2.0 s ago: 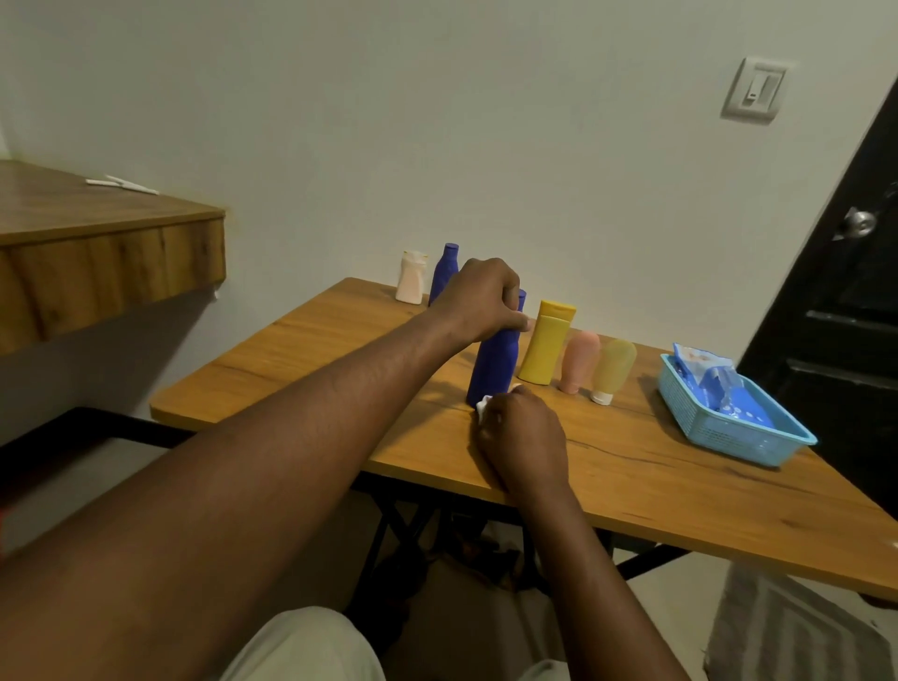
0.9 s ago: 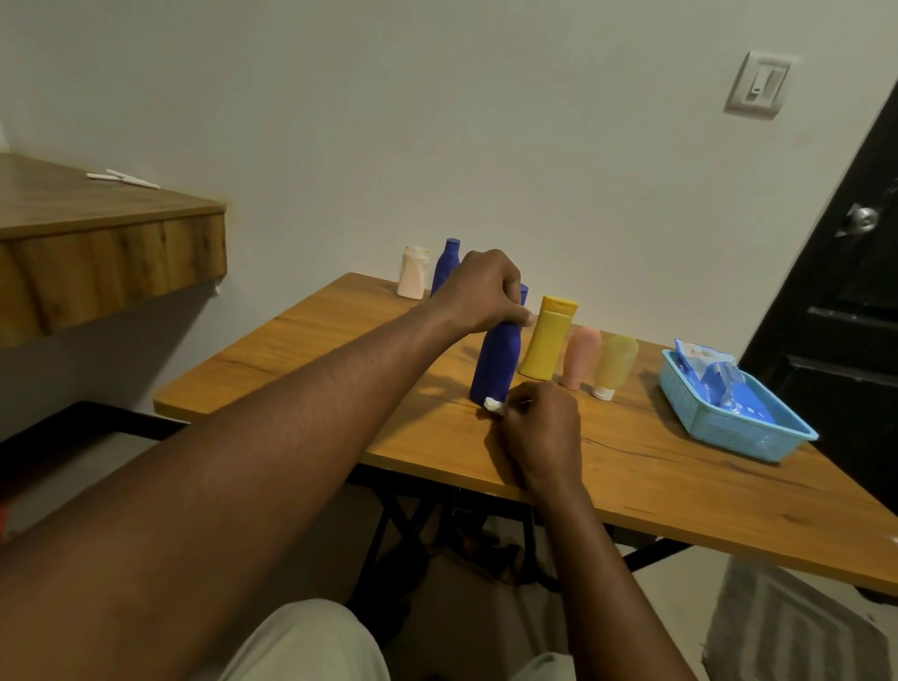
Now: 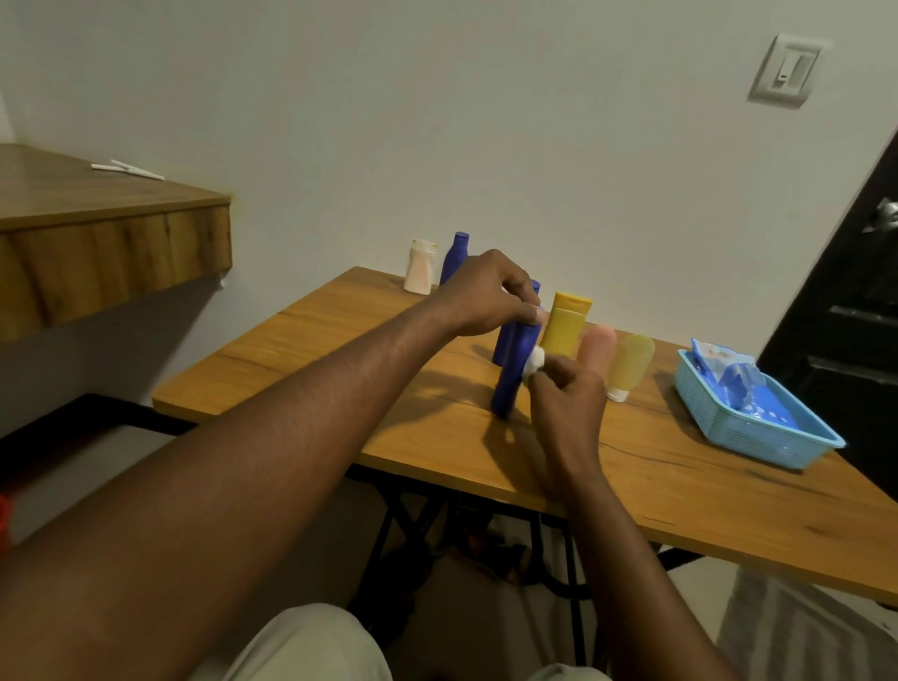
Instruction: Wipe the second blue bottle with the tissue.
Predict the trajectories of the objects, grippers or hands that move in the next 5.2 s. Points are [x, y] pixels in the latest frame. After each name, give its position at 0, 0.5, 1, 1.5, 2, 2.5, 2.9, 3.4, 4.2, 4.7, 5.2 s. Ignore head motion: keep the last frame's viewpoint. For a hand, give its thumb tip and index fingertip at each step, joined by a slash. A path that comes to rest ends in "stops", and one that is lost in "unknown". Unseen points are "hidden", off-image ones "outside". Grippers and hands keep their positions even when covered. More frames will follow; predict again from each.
blue plastic bottle: [515, 365] [514, 364] [515, 365] [517, 366] [517, 365] [519, 364] [518, 365] [513, 373] [517, 362] [514, 365] [500, 341]
crumpled white tissue: [535, 362] [531, 364] [542, 320] [539, 303] [534, 333] [540, 370] [530, 375] [545, 329] [503, 390] [525, 396] [527, 399]
left hand: [540, 314]/[535, 310] [537, 311]/[539, 305] [536, 314]/[532, 258] [535, 319]/[532, 259] [537, 318]/[534, 268] [541, 319]/[542, 296] [539, 317]/[542, 299] [539, 317]/[542, 299] [534, 318]/[541, 304] [553, 318]/[545, 301] [518, 298]/[523, 281]
right hand: [534, 365]/[523, 356] [538, 363]/[548, 337] [535, 330]/[560, 279] [550, 346]/[551, 284] [555, 339]/[567, 298] [540, 378]/[554, 346] [521, 381]/[549, 347] [515, 352]/[553, 309] [498, 392]/[502, 382] [522, 394]/[539, 365] [528, 389]/[542, 369]

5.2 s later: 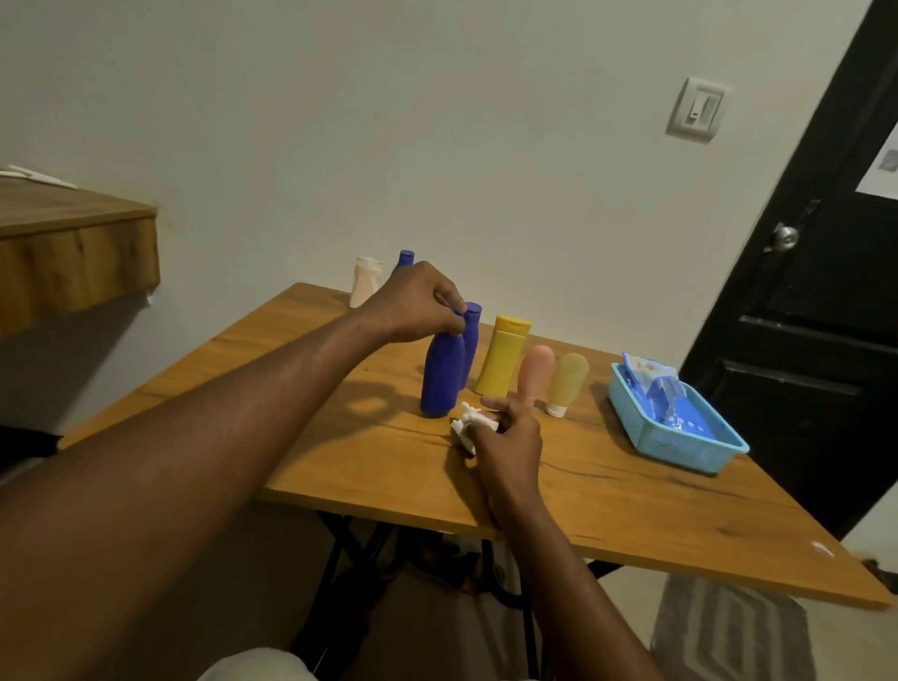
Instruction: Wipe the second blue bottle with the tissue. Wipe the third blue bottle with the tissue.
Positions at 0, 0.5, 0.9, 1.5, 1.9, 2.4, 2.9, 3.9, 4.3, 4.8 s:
blue plastic bottle: [442, 371] [408, 332] [405, 329] [416, 329] [419, 329] [420, 316] stops
blue plastic bottle: [404, 261] [404, 261] [404, 261] [404, 261] [404, 261] [404, 261] [404, 261] [393, 267] [376, 204] [407, 248]
crumpled white tissue: [470, 425] [463, 412] [446, 391] [448, 392] [448, 391] [444, 384] [377, 245] [426, 220] [440, 153] [465, 218]
left hand: [459, 327]/[464, 310] [421, 303]/[429, 282] [420, 297]/[428, 278] [430, 298]/[437, 278] [432, 299]/[441, 278] [405, 263]/[417, 254] [380, 253]/[386, 245] [416, 247]/[407, 243] [411, 178]/[398, 173] [440, 218]/[432, 211]
right hand: [471, 416]/[484, 395] [463, 409]/[471, 388] [447, 392]/[452, 372] [446, 392]/[453, 370] [447, 393]/[453, 371] [446, 385]/[446, 370] [382, 263]/[380, 250] [432, 214]/[430, 210] [448, 143]/[448, 130] [480, 222]/[468, 214]

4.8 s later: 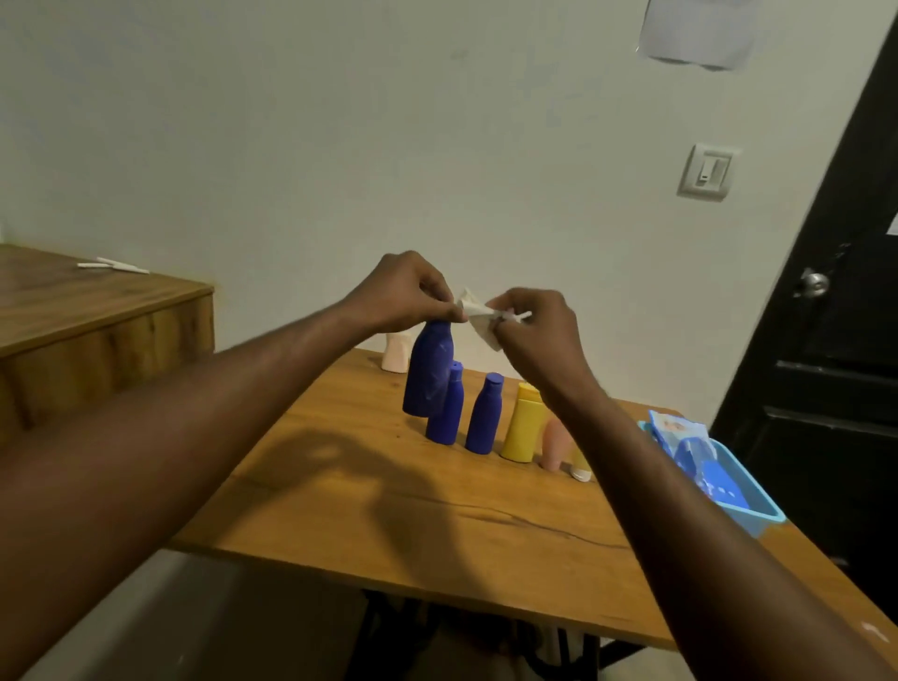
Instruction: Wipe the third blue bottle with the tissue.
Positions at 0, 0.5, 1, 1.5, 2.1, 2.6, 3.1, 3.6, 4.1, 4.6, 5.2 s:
blue plastic bottle: [429, 366] [523, 623] [483, 493] [479, 456] [471, 456] [460, 460] [453, 467] [451, 466] [437, 481] [435, 466] [451, 469]
crumpled white tissue: [481, 317] [496, 434] [492, 473] [486, 444] [463, 478] [455, 468] [461, 443] [440, 515] [445, 454] [442, 475] [455, 519]
left hand: [460, 315]/[452, 306] [497, 405]/[481, 391] [490, 412]/[478, 424] [478, 416]/[481, 416] stops
right hand: [495, 321]/[484, 313] [499, 441]/[495, 440] [500, 476]/[488, 459] [490, 447]/[491, 430] [477, 482]/[474, 476] [466, 477]/[468, 475] [474, 450]/[476, 447] [448, 513]/[455, 515] [448, 457]/[455, 456] [446, 479]/[457, 483] [464, 513]/[467, 510]

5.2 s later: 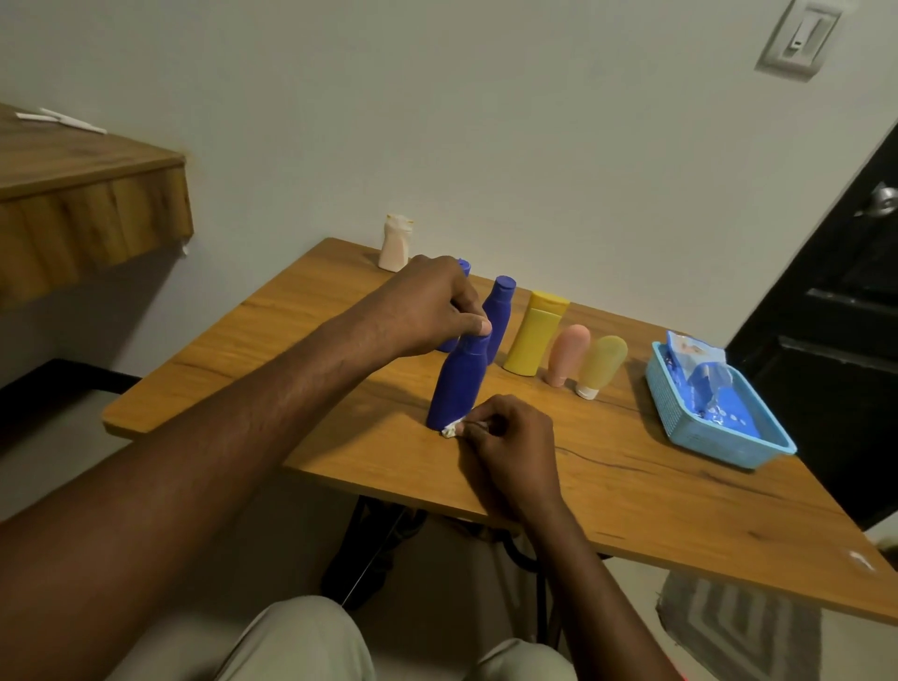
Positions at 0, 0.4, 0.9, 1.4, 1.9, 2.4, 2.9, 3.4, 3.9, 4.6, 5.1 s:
crumpled white tissue: [452, 428] [482, 364] [485, 379] [470, 422] [483, 367] [484, 359] [460, 420] [480, 387] [437, 422] [477, 379] [463, 417]
right hand: [461, 422]/[465, 420] [491, 363]/[493, 345] [497, 377]/[511, 369] [473, 422]/[481, 407] [485, 362]/[486, 354] [490, 358]/[493, 345] [467, 420]/[471, 409] [479, 393]/[476, 371] [450, 423]/[457, 412] [492, 374]/[486, 360] [468, 415]/[464, 409]

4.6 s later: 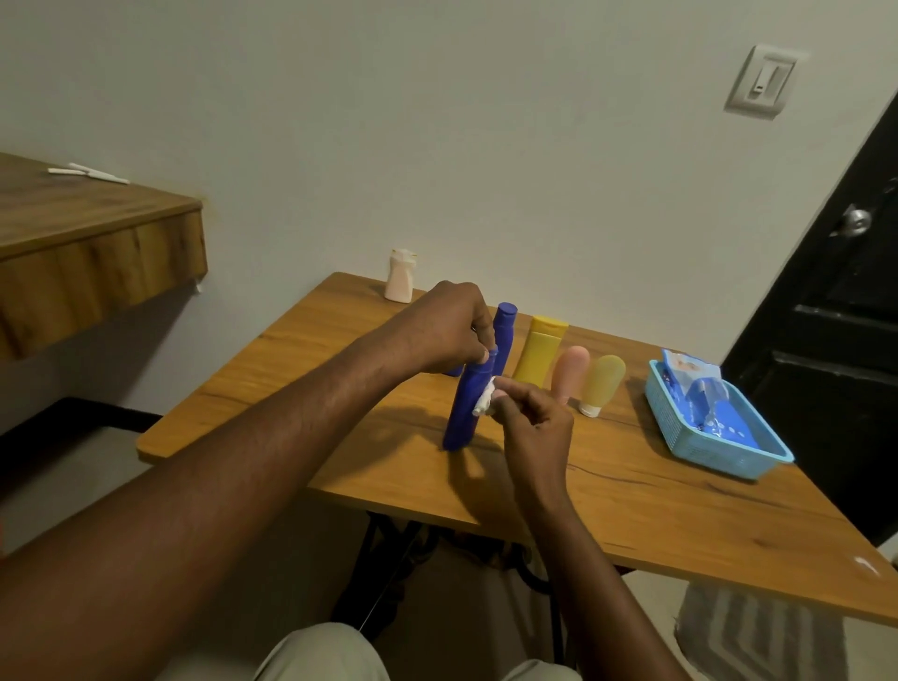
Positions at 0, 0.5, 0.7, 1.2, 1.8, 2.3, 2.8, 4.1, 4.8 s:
crumpled white tissue: [485, 399] [473, 436] [486, 404] [465, 423] [465, 446] [472, 425] [484, 371] [491, 359] [475, 375]
right hand: [500, 394]/[493, 381] [478, 435]/[474, 429] [491, 398]/[486, 390] [473, 421]/[478, 414] [478, 439]/[470, 433] [476, 424]/[484, 419] [495, 371]/[495, 354] [482, 362]/[484, 334] [489, 392]/[496, 363]

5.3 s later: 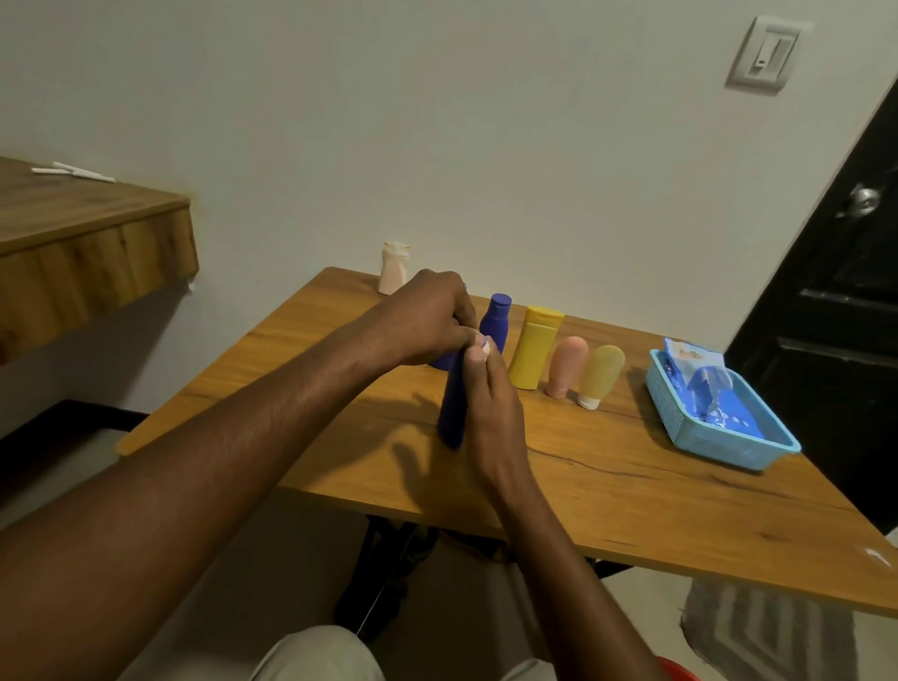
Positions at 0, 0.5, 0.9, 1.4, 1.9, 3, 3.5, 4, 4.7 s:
crumpled white tissue: [485, 347] [469, 355] [456, 361] [465, 364] [469, 359] [470, 340] [449, 387] [441, 404] [450, 392]
left hand: [479, 332]/[479, 333] [478, 333]/[478, 334] [472, 334]/[473, 334] [456, 334]/[471, 329] [461, 335]/[472, 327] [466, 335]/[472, 330] [472, 338]/[470, 332] [467, 337]/[471, 330] [474, 339]/[465, 330]
right hand: [473, 347]/[458, 331] [494, 336]/[457, 336] [458, 377]/[466, 341] [479, 356]/[450, 352] [459, 355]/[445, 348] [466, 347]/[454, 323] [470, 364]/[445, 366] [474, 381]/[434, 409] [484, 362]/[451, 376]

